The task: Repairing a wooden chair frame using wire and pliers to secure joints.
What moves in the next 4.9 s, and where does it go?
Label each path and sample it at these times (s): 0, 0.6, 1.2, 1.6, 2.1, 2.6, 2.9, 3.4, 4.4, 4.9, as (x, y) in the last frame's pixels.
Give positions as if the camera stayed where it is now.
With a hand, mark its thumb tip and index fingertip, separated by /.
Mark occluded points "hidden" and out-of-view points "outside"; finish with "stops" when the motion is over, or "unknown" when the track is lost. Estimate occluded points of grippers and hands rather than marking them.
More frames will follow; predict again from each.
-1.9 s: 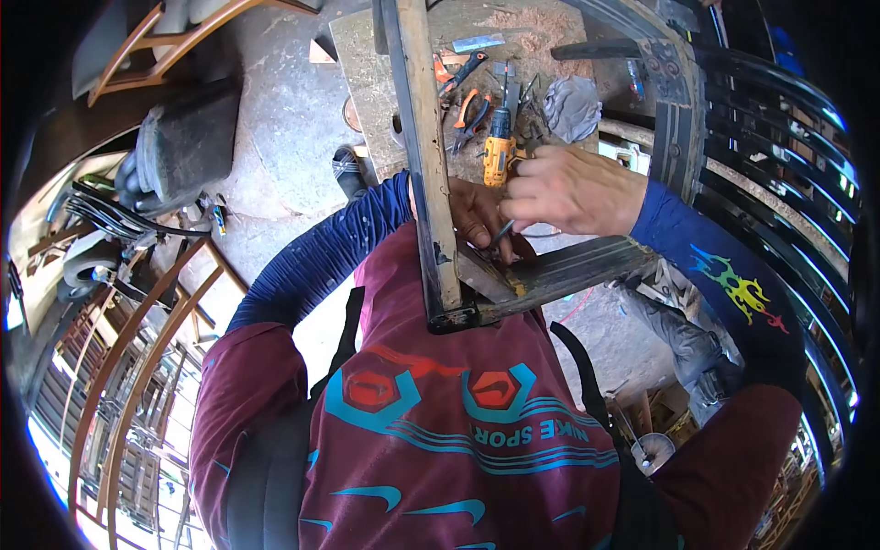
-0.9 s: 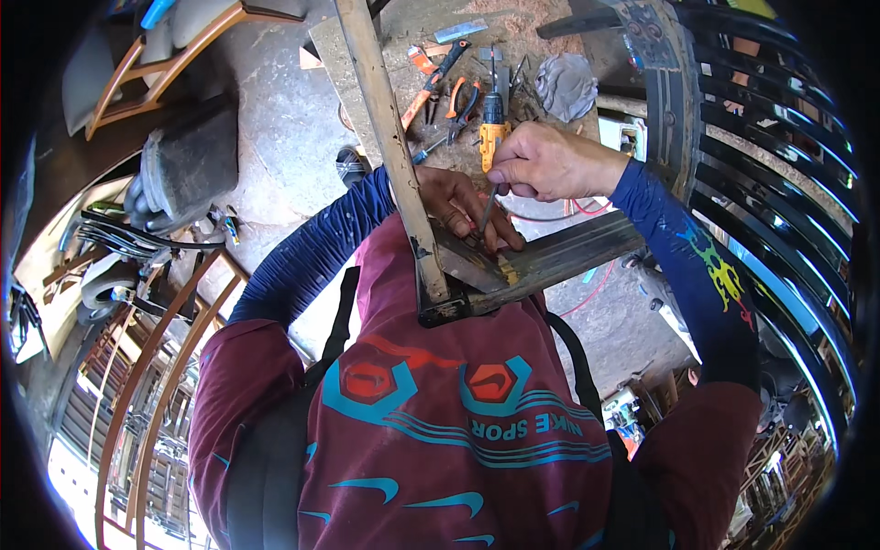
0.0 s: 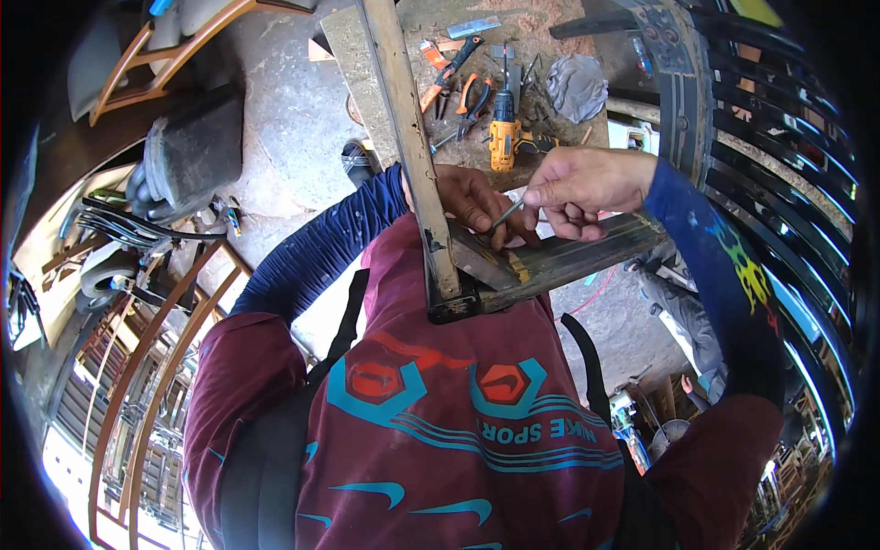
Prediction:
metal hex key: (507, 214) (507, 199) (506, 212) (504, 209) (512, 216) (511, 213) (510, 205) (506, 203) (511, 199) (528, 212)
left hand: (492, 233)/(499, 252) (492, 234)/(496, 248) (494, 237)/(495, 246) (486, 233)/(503, 244) (492, 243)/(491, 251) (501, 237)/(502, 246) (491, 234)/(502, 247) (494, 231)/(495, 242) (486, 234)/(492, 241) (507, 248)/(518, 253)
right hand: (525, 191)/(538, 219) (523, 148)/(523, 162) (504, 181)/(536, 212) (505, 201)/(524, 222) (534, 191)/(509, 177) (527, 202)/(560, 228) (536, 187)/(535, 179) (502, 170)/(536, 195) (502, 158)/(543, 201) (518, 200)/(562, 208)

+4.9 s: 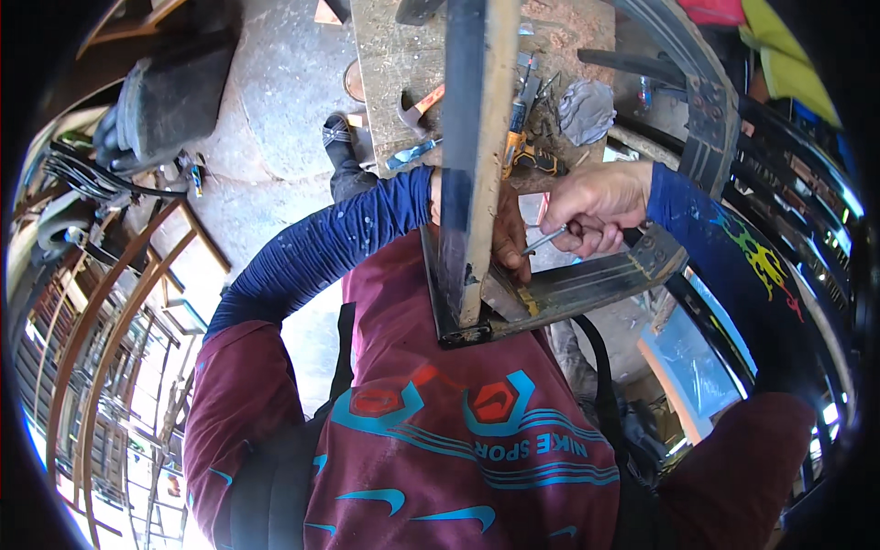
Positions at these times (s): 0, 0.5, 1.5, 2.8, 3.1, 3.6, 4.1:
metal hex key: (543, 241) (541, 248) (534, 229) (530, 240) (534, 240) (531, 231) (513, 231)
left hand: (514, 271)/(520, 275) (520, 275)/(526, 279) (518, 257)/(506, 271) (521, 253)/(523, 265) (525, 251)/(531, 267) (515, 255)/(506, 270) (505, 252)/(502, 267)
right hand: (540, 230)/(579, 245) (548, 224)/(590, 247) (528, 195)/(568, 229) (535, 217)/(575, 248) (541, 238)/(581, 257) (557, 203)/(531, 184) (514, 221)/(540, 225)

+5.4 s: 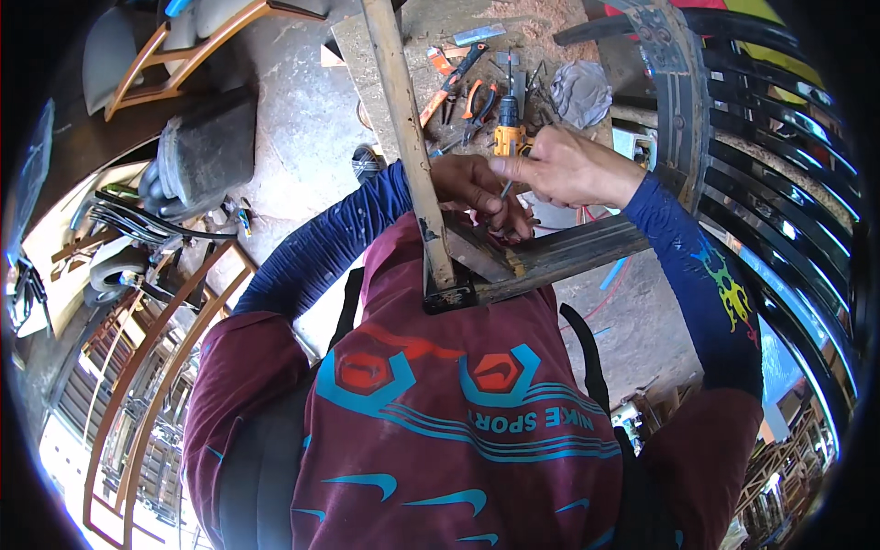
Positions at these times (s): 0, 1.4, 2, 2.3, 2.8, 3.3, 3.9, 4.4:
metal hex key: (505, 190) (497, 184) (492, 190) (476, 190) (493, 188) (509, 183) stops
orange and black pliers: (476, 113) (476, 113) (476, 113) (478, 100) (539, 135) (674, 251) (595, 137) (548, 119)
left hand: (499, 207)/(498, 227) (477, 194)/(475, 223) (475, 215)/(473, 232) (465, 220)/(463, 240) (477, 216)/(477, 233) (490, 210)/(485, 226) stops
right hand: (496, 162)/(540, 186) (500, 173)/(506, 178) (519, 236)/(520, 225) (455, 111)/(488, 91) (563, 180)/(559, 191) (737, 257)/(725, 179) (724, 120)/(672, 22) (586, 65)/(584, 68)

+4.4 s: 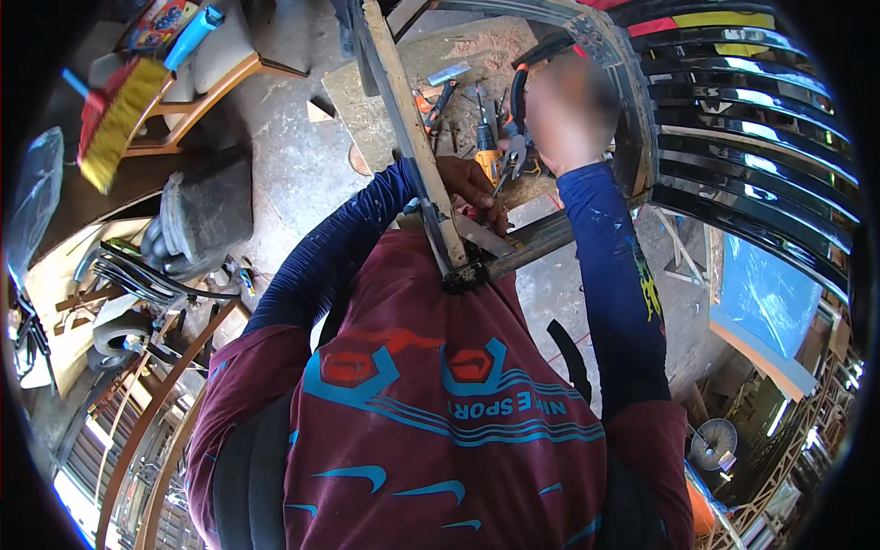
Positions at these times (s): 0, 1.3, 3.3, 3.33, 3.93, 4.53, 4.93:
metal hex key: (498, 186) (486, 189) (484, 197) (484, 196) (483, 189) stops
orange and black pliers: (520, 124) (543, 138) (545, 158) (546, 157) (541, 146) (543, 142) (528, 133)
crumpled red and white wrapper: hidden (525, 201) (500, 214) (500, 214) (535, 206) stops
left hand: (490, 211)/(486, 225) (487, 165)/(513, 175) (483, 190)/(518, 179) (484, 193)/(519, 182) (497, 130)/(530, 164) (505, 130)/(532, 167) (522, 152)/(514, 186)
right hand: (541, 77)/(540, 80) (544, 75)/(487, 83) (575, 113)/(584, 105) (577, 115)/(586, 108) (550, 110)/(547, 103) (544, 111)/(543, 106) (541, 77)/(542, 80)

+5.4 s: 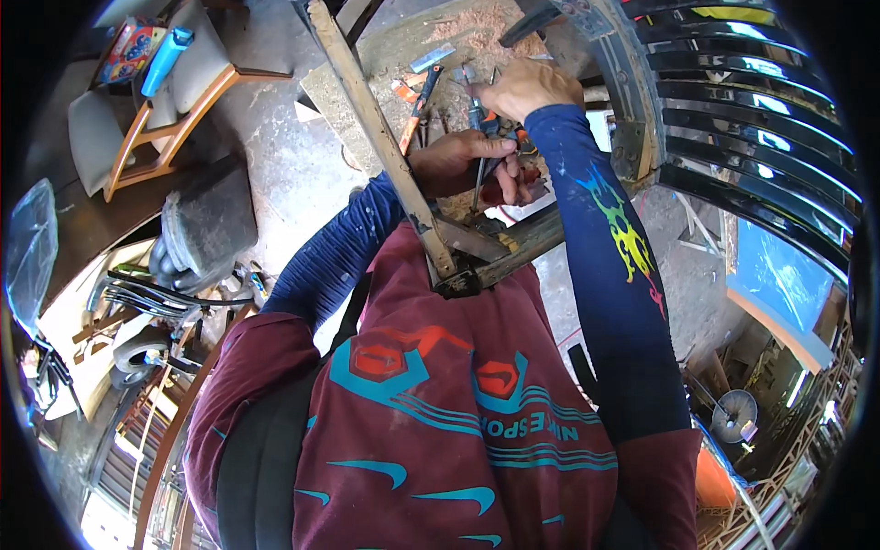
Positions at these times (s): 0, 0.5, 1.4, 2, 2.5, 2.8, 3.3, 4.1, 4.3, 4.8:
orange and black pliers: (500, 132) (502, 140) (486, 119) (496, 120) (483, 116) (505, 122) (513, 124) (506, 129) (506, 124) (503, 116)
crumpled red and white wrapper: (520, 194) (510, 204) (509, 172) (525, 187) (524, 180) (522, 167) (517, 180) (527, 181) (528, 188) (525, 192)
left hand: (511, 139)/(515, 175) (494, 130)/(523, 178) (494, 144)/(505, 161) (463, 138)/(509, 156) (474, 139)/(508, 161) (482, 129)/(512, 161) (510, 142)/(511, 168) (476, 111)/(517, 132) (476, 126)/(503, 151) (477, 131)/(507, 156)
right hand: (474, 91)/(520, 86) (496, 100)/(513, 91) (454, 64)/(464, 70) (513, 83)/(466, 43) (451, 55)/(516, 19) (497, 60)/(485, 36) (524, 66)/(502, 37) (533, 78)/(512, 54) (530, 76)/(508, 48) (533, 62)/(503, 48)

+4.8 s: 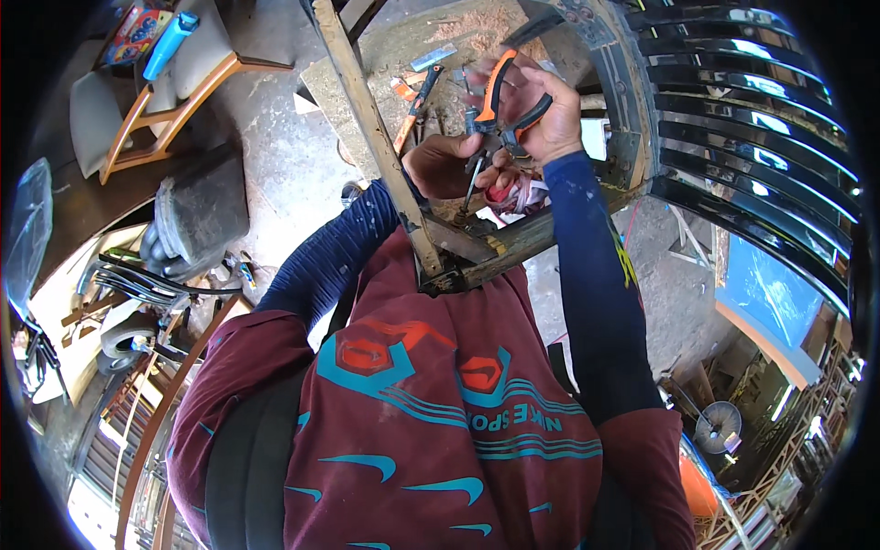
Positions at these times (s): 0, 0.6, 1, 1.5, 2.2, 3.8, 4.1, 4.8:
metal hex key: (472, 183) (476, 191) (470, 188) (473, 192) (474, 193) hidden hidden (400, 415)
orange and black pliers: (500, 120) (497, 121) (486, 121) (505, 125) (441, 103) (436, 147) stops
crumpled red and white wrapper: (518, 195) (510, 179) (511, 180) (495, 191) (517, 184) (333, 214) (331, 216) (491, 296)
left hand: (475, 133)/(502, 159) (473, 124)/(505, 149) (461, 131)/(493, 147) (479, 162)/(508, 182) (475, 150)/(485, 187) (378, 180)/(373, 176) (370, 188)/(366, 190) (399, 418)/(424, 382)
right hand: (534, 68)/(506, 53) (492, 66)/(470, 44) (501, 71)/(462, 34) (537, 71)/outside (437, 108)/(431, 109) (626, 183)/(607, 179) (645, 229)/(627, 221) (508, 228)/(392, 109)

